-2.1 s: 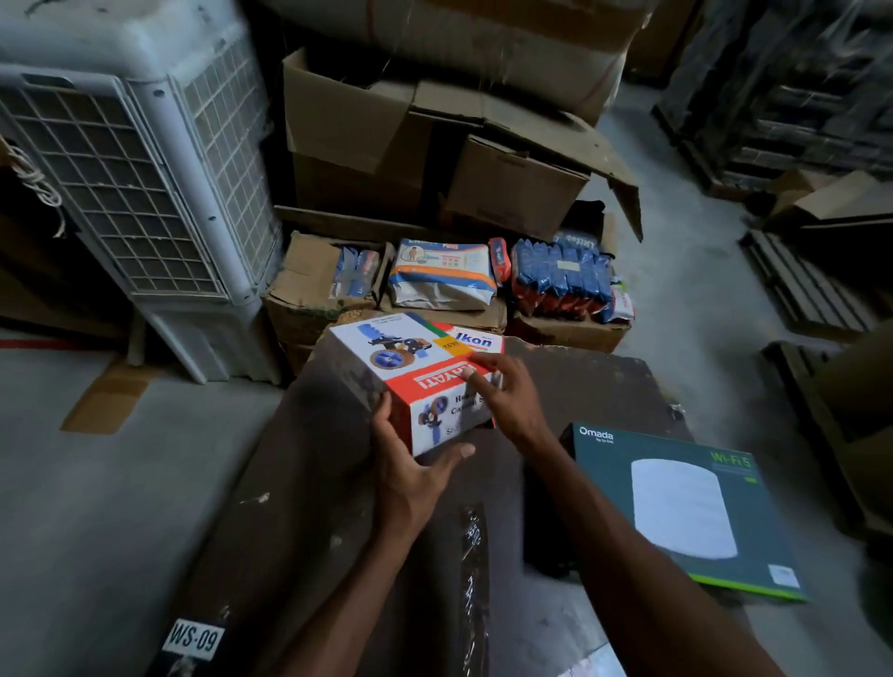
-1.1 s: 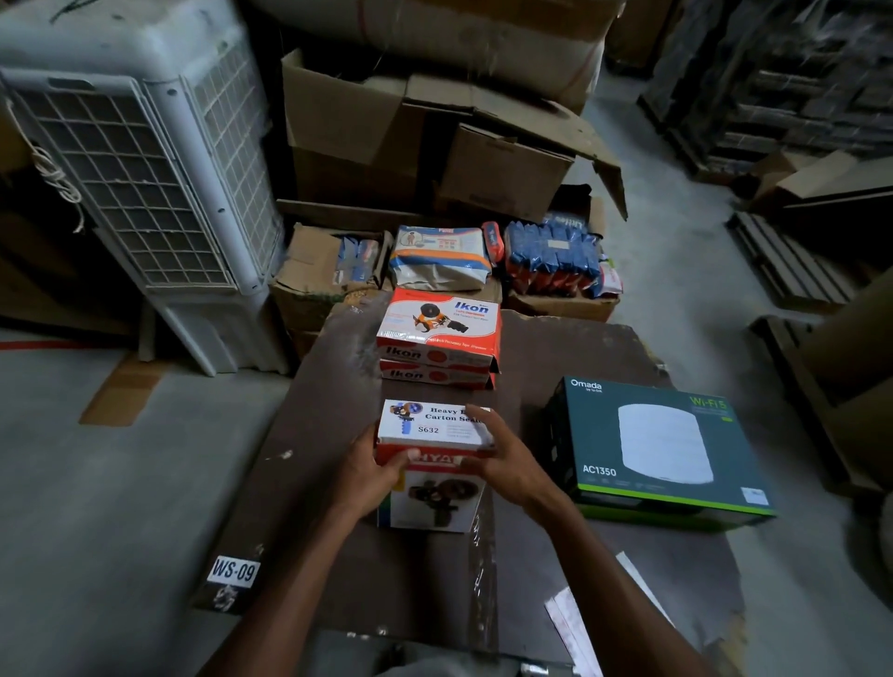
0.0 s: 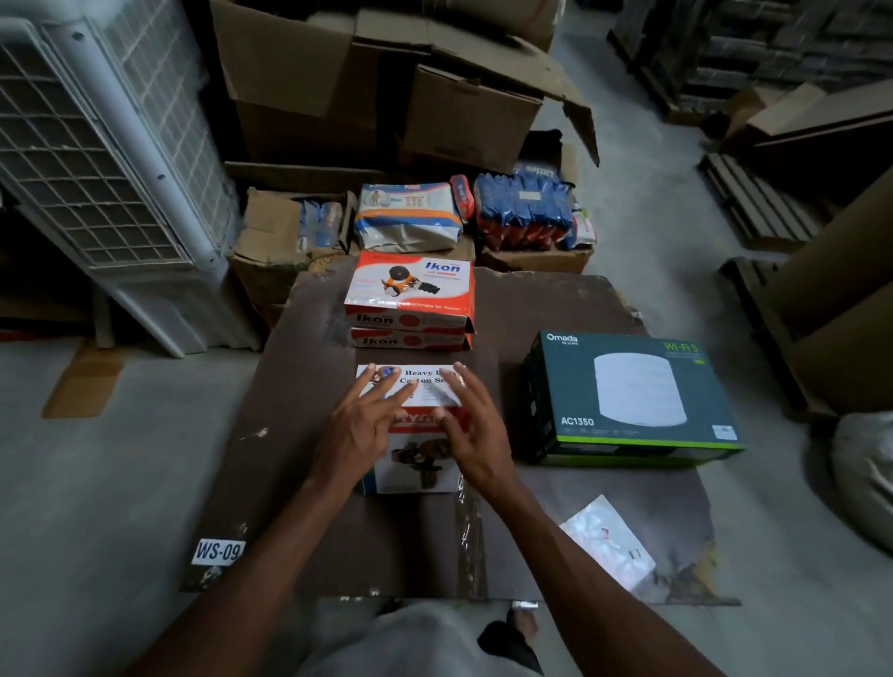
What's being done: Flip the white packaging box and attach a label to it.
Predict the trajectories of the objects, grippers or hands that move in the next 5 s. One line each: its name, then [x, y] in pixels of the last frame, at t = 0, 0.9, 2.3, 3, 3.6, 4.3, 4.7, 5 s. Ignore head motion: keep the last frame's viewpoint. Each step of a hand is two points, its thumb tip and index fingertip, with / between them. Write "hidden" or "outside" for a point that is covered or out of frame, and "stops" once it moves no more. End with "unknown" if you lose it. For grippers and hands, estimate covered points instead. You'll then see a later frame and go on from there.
sheet of small red-bordered labels: [604, 547] [584, 558] [597, 524] stops
small white label: hidden hidden [478, 441] [421, 407] [421, 399] hidden hidden hidden
right hand: [442, 409]/[446, 372] [614, 532]/[608, 538] [476, 441]/[482, 445] [422, 405]/[421, 409] [415, 411]/[428, 388] [413, 413]/[418, 400] [420, 417]/[422, 395] [407, 411]/[414, 398]

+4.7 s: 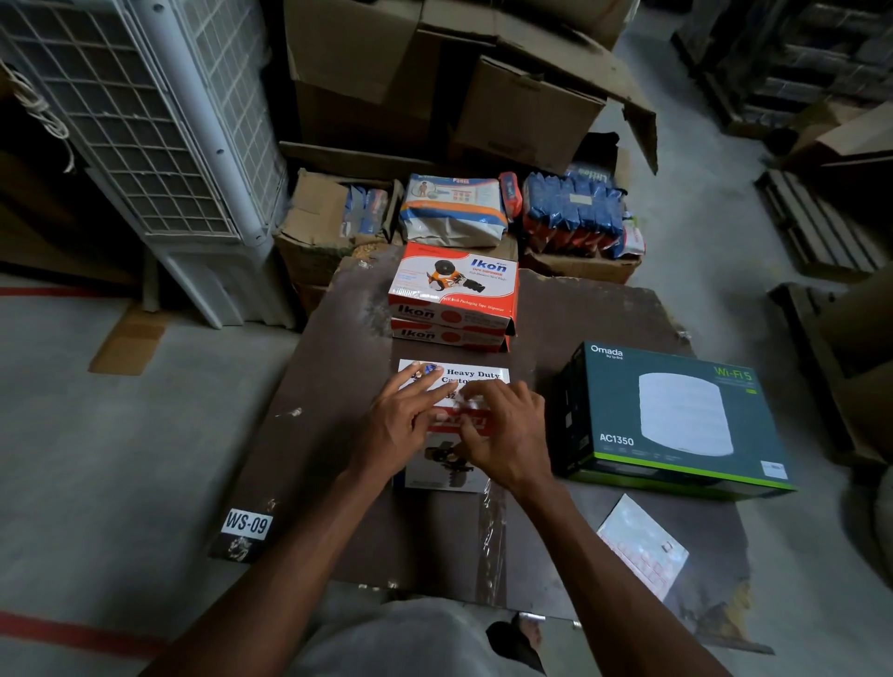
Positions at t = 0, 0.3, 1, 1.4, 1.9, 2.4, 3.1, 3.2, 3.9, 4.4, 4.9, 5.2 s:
white Khyati carton sealer box: [451, 423] [450, 421] [450, 424] [449, 425] [448, 427] [450, 425] [451, 413] [455, 412] [443, 431] [483, 390] [671, 386] [707, 395]
left hand: [434, 405]/[450, 380] [433, 405]/[451, 378] [429, 407]/[450, 376] [431, 407]/[445, 376] [436, 409]/[446, 378] [432, 415]/[427, 367] [425, 451]/[394, 404] [426, 462]/[391, 414] [418, 441]/[373, 394] [451, 393]/[413, 340] [629, 378]/[608, 327] [671, 384]/[653, 339]
right hand: [462, 418]/[465, 396] [449, 410]/[457, 398] [467, 410]/[465, 399] [464, 414]/[466, 406] [454, 421]/[455, 403] [449, 443]/[440, 366] [455, 422]/[455, 346] [462, 414]/[466, 343] [493, 413]/[522, 376] [535, 388]/[581, 339] [731, 385]/[751, 341] [764, 398]/[776, 368]

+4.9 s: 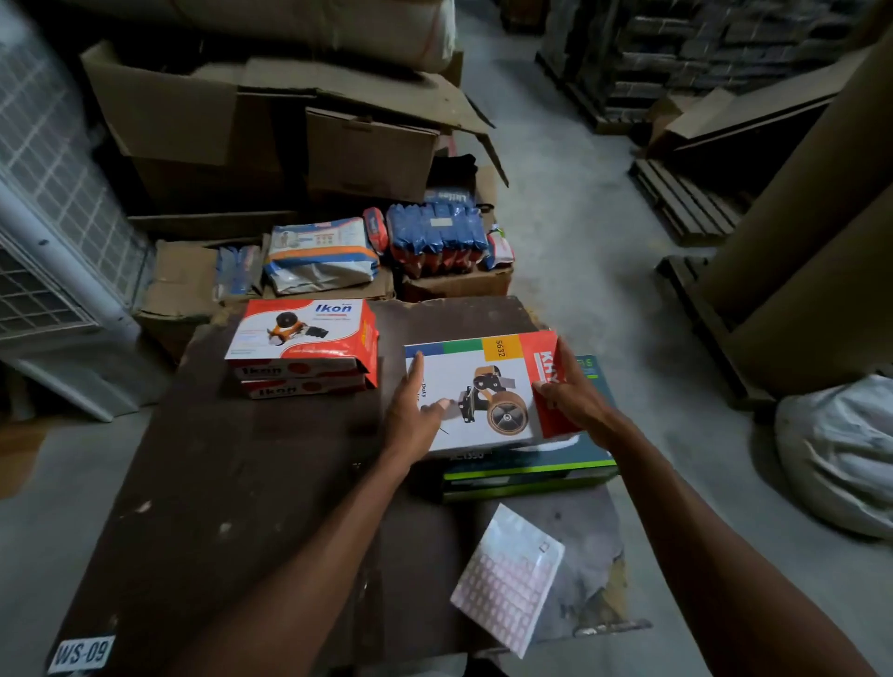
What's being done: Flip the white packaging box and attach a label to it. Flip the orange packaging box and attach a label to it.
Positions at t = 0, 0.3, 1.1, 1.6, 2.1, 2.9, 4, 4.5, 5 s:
white Khyati carton sealer box: [490, 395] [536, 393] stops
orange Ikon tape dispenser box: [302, 336] [302, 336] [302, 336] [302, 336] [302, 336] [301, 335] [297, 355] [271, 384] [272, 433]
left hand: [444, 399]/[419, 353] [495, 392]/[475, 353] [489, 394]/[477, 362] [493, 394]/[466, 359] [409, 459]/[372, 428] [290, 411]/[271, 396] [301, 393]/[263, 378] [267, 435]/[213, 393] [216, 464]/[191, 388]
right hand: [535, 383]/[547, 338] [580, 385]/[589, 355] [579, 384]/[586, 362] [573, 371]/[602, 347] [460, 432]/[462, 392] [323, 362]/[330, 339] [319, 351]/[335, 335] [281, 374]/[293, 357] [280, 398]/[289, 422]

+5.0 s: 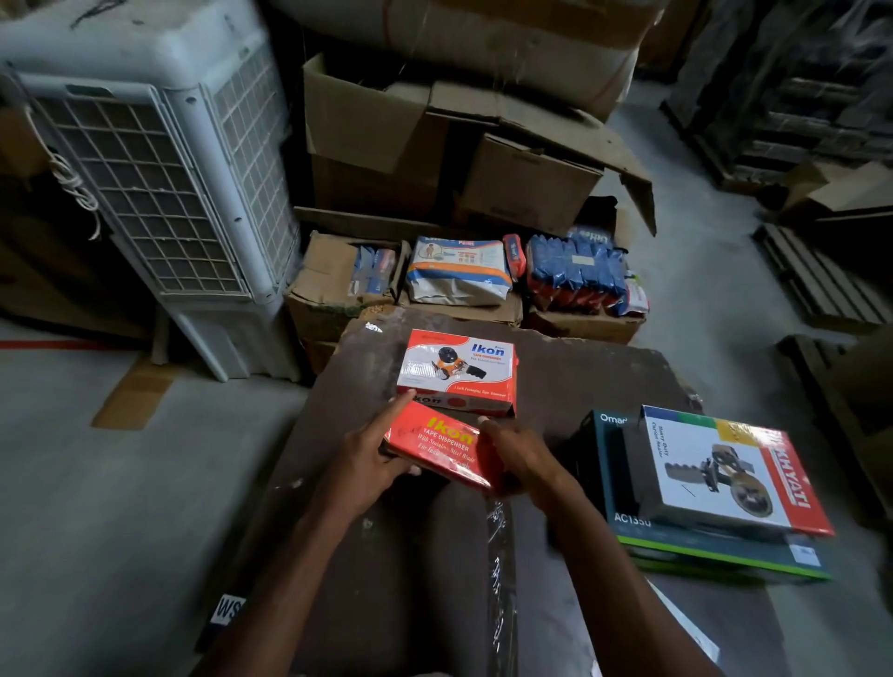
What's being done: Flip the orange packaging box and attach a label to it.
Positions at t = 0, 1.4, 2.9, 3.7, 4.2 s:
orange Ikon tape dispenser box: [444, 447] [443, 507] [459, 488] [467, 489] [467, 488]
sheet of small red-bordered labels: [677, 631] [677, 631] [677, 631] [653, 657] [655, 664]
left hand: [413, 469]/[411, 392] [420, 480]/[431, 445] [431, 490]/[444, 446] [419, 501]/[433, 447] [420, 501]/[436, 448]
right hand: [480, 419]/[481, 444] [459, 502]/[461, 450] [516, 532]/[512, 485] [695, 654]/[689, 638] [694, 642]/[687, 644]

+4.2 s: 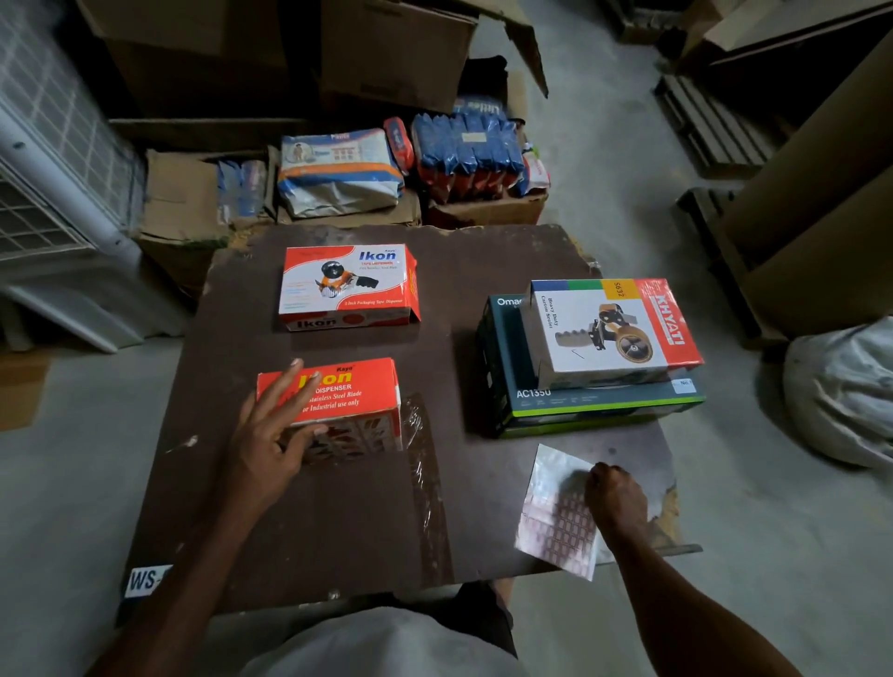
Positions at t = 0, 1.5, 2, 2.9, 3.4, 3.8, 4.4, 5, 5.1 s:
sheet of small red-bordered labels: [562, 510] [408, 567] stops
small white label: hidden [525, 462] [382, 407] [332, 412] [326, 411] hidden hidden hidden hidden
left hand: [311, 429]/[310, 372] [322, 428]/[310, 369] [332, 426]/[314, 347] [330, 419]/[317, 353] stops
right hand: [598, 481]/[595, 483] [511, 453]/[510, 443] [389, 409]/[383, 407] [341, 423]/[338, 413] [337, 416]/[338, 406] [336, 419]/[334, 402] [332, 406]/[333, 400] [343, 413]/[339, 385] [340, 415]/[336, 385]

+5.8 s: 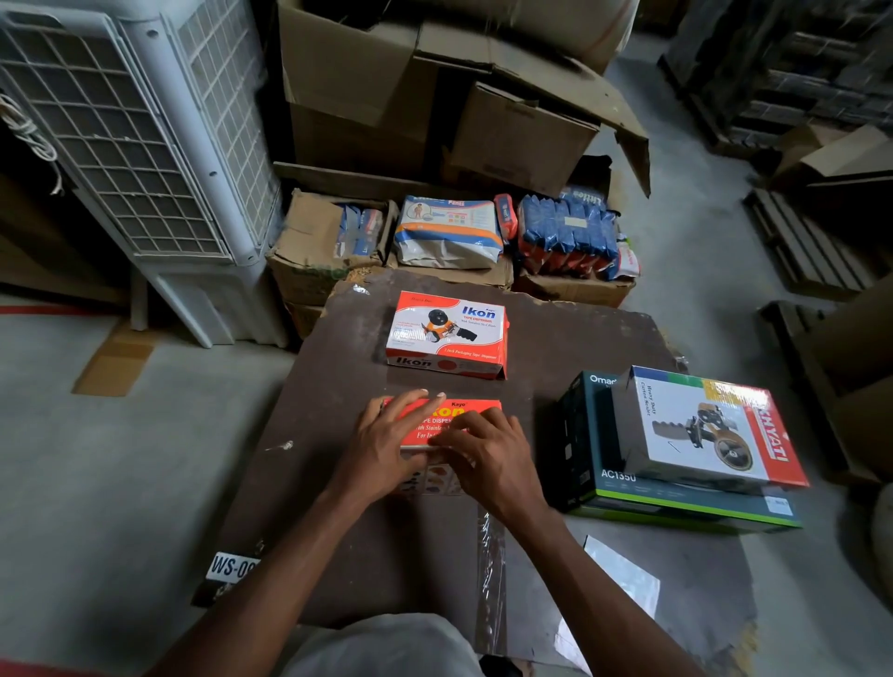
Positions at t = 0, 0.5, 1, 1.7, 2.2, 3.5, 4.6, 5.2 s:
orange Ikon tape dispenser box: [446, 444] [441, 438] [437, 438] [440, 432] [416, 438] [441, 482] [606, 368] [740, 409]
left hand: [431, 454]/[439, 390] [426, 439]/[425, 382] [413, 429]/[412, 377] [423, 468]/[399, 412] [423, 465]/[434, 399] [406, 484]/[387, 441] [566, 371]/[535, 313] [698, 407]/[675, 356]
right hand: [442, 454]/[439, 439] [449, 445]/[439, 415] [435, 446]/[430, 394] [441, 450]/[437, 382] [463, 434]/[484, 402] [468, 486]/[490, 452] [650, 371]/[678, 330] [792, 401]/[804, 371]

